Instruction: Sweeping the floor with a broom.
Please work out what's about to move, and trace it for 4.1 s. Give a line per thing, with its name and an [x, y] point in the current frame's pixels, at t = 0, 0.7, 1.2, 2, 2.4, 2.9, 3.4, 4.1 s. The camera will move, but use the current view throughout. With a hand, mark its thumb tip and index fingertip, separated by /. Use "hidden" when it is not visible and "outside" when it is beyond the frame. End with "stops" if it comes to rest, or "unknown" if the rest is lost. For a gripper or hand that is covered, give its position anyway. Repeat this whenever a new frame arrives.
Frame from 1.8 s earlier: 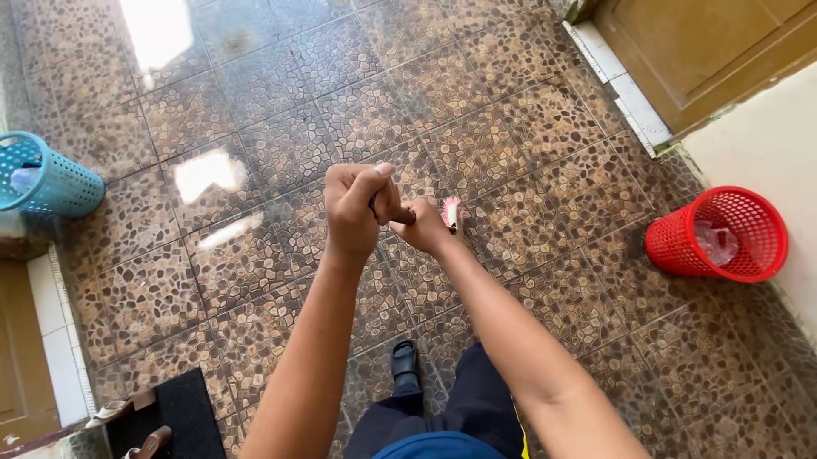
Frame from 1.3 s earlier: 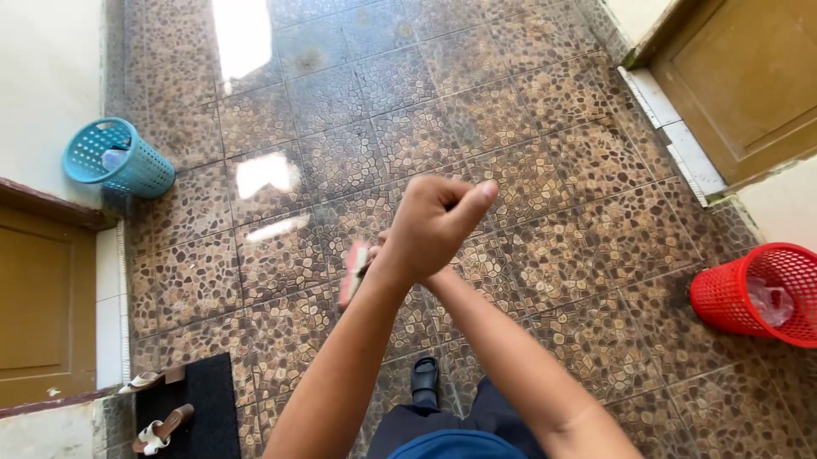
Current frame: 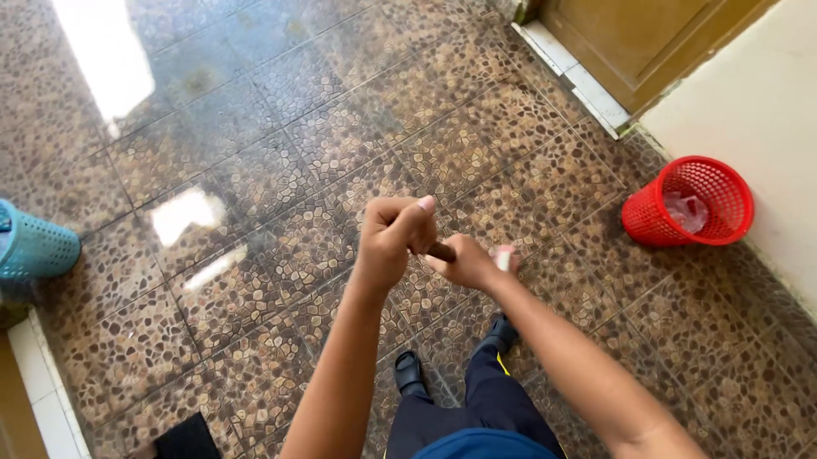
broom with pink bristles and brown handle: [467, 260] [263, 280] [416, 293] [650, 229] [712, 246] [710, 265] [617, 289] [425, 454]
left hand: [426, 201]/[419, 243] [251, 258]/[250, 304] [389, 222]/[393, 266] [697, 129]/[674, 165] [796, 122]/[774, 159] [782, 148]/[760, 181] [564, 236]/[558, 275] [510, 382]/[493, 420]
right hand: [429, 263]/[444, 272] [283, 254]/[278, 270] [389, 277]/[388, 268] [587, 210]/[595, 219] [650, 192]/[653, 196] [645, 205]/[650, 216] [540, 281]/[540, 281] [426, 388]/[399, 384]

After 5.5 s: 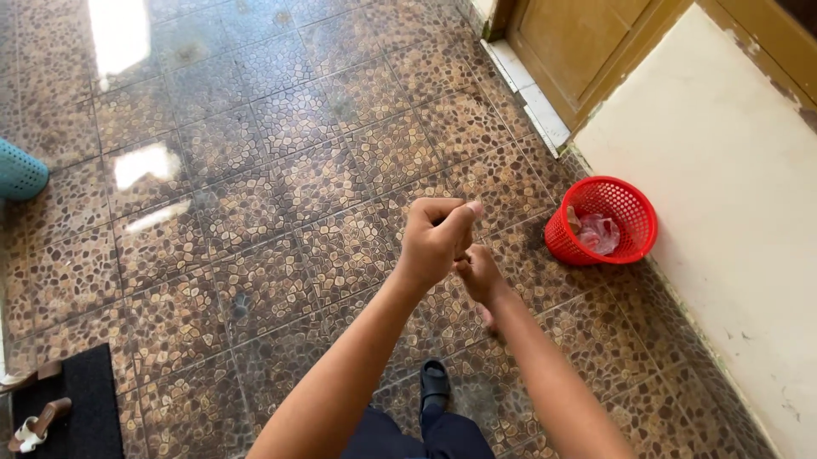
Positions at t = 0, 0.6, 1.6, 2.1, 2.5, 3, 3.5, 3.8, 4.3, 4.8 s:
broom with pink bristles and brown handle: [477, 288] [418, 300] [515, 272] [416, 281] [417, 270] [471, 240] [483, 249] [502, 252] [511, 270] [455, 324]
left hand: [474, 209]/[458, 244] [453, 192]/[433, 245] [448, 218]/[440, 254] [434, 165]/[420, 220] [431, 162]/[423, 208] [421, 183]/[414, 221] [444, 176]/[435, 211] [488, 179]/[473, 210] [500, 196]/[483, 226] [423, 238]/[409, 283]
right hand: [459, 267]/[457, 273] [379, 265]/[371, 234] [465, 270]/[482, 274] [390, 251]/[391, 243] [388, 239]/[370, 225] [433, 245]/[439, 250] [450, 239]/[453, 246] [476, 241]/[469, 243] [489, 252]/[480, 256] [424, 292]/[426, 293]

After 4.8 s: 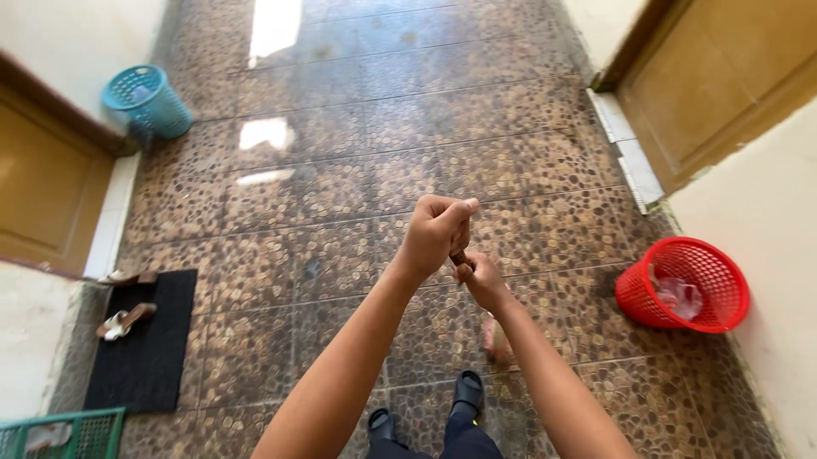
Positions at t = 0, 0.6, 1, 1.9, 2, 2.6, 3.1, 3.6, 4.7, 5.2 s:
broom with pink bristles and brown handle: [480, 296] [233, 332] [302, 346] [558, 298] [567, 298] [549, 225] [495, 213] [473, 193] [216, 125] [303, 122]
left hand: [470, 201]/[450, 237] [285, 258]/[272, 298] [272, 262]/[268, 300] [561, 225]/[526, 247] [589, 219]/[550, 238] [648, 139]/[589, 166] [522, 129]/[510, 163] [498, 87]/[495, 122] [202, 11]/[200, 51] [275, 43]/[268, 68]
right hand: [458, 266]/[459, 275] [279, 303]/[269, 290] [304, 319]/[299, 287] [528, 283]/[531, 294] [541, 282]/[545, 298] [519, 198]/[521, 177] [481, 195]/[457, 192] [469, 175]/[450, 192] [233, 123]/[241, 131] [299, 126]/[310, 144]

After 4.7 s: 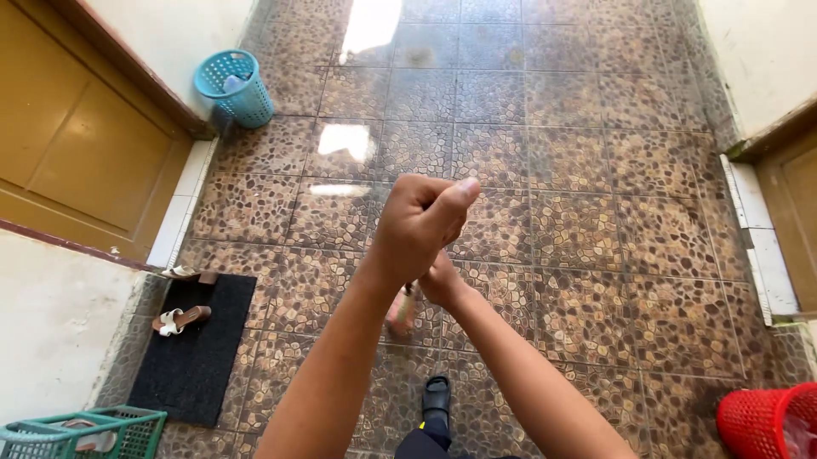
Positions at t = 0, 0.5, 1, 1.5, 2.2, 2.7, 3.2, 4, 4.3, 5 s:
broom with pink bristles and brown handle: [408, 291] [506, 284] [694, 319] [813, 277] [788, 202] [717, 49] [667, 51] outside outside outside
left hand: [473, 190]/[446, 238] [526, 208]/[504, 237] [716, 262]/[688, 281] outside outside outside outside outside outside outside
right hand: [408, 257]/[401, 248] [483, 267]/[473, 268] [651, 307]/[636, 314] [770, 243]/[729, 240] [764, 193]/[729, 184] [711, 55]/[678, 75] [643, 48]/[636, 78] outside/[656, 30] outside outside

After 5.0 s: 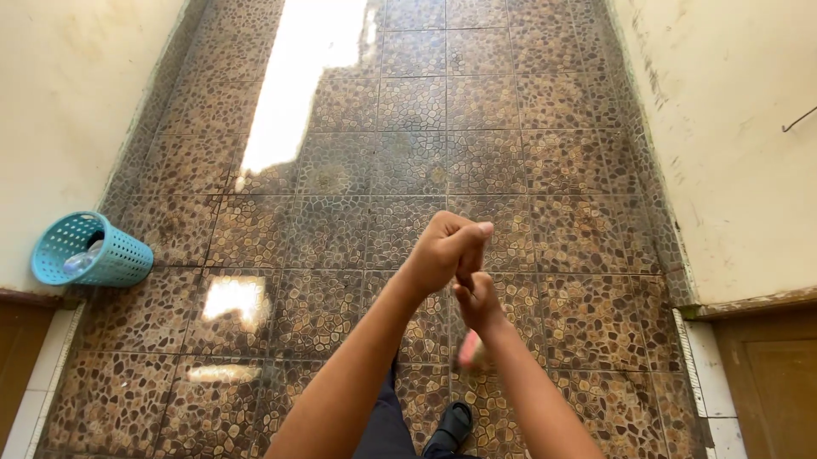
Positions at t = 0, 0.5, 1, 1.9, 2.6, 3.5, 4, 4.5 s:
broom with pink bristles and brown handle: [472, 316] [401, 224] [246, 122] [406, 172] [372, 123] [473, 191] [617, 318] [611, 330]
left hand: [489, 228]/[465, 265] [421, 115]/[394, 149] [290, 64]/[266, 98] [380, 98]/[362, 116] [416, 62]/[390, 83] [585, 147]/[537, 161] [705, 254]/[652, 265] [740, 256]/[674, 272]
right hand: [459, 287]/[463, 292] [411, 208]/[418, 228] [288, 123]/[274, 130] [388, 168]/[407, 189] [388, 114]/[400, 117] [501, 184]/[502, 193] [614, 297]/[603, 293] [599, 299]/[588, 310]

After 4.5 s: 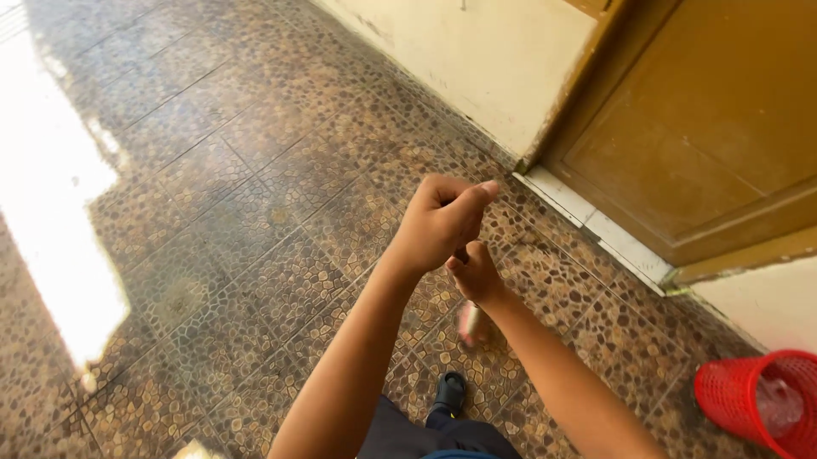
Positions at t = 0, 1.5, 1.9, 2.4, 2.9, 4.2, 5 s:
broom with pink bristles and brown handle: [470, 293] [477, 310] [328, 323] [329, 341] [273, 397] outside outside
left hand: [491, 187]/[463, 232] [469, 206]/[447, 254] [432, 251]/[417, 287] [397, 265]/[385, 304] [293, 357]/[285, 392] outside outside
right hand: [450, 262]/[455, 268] [446, 282]/[465, 286] [393, 252]/[382, 252] [377, 268]/[360, 262] [339, 303]/[325, 306] outside outside

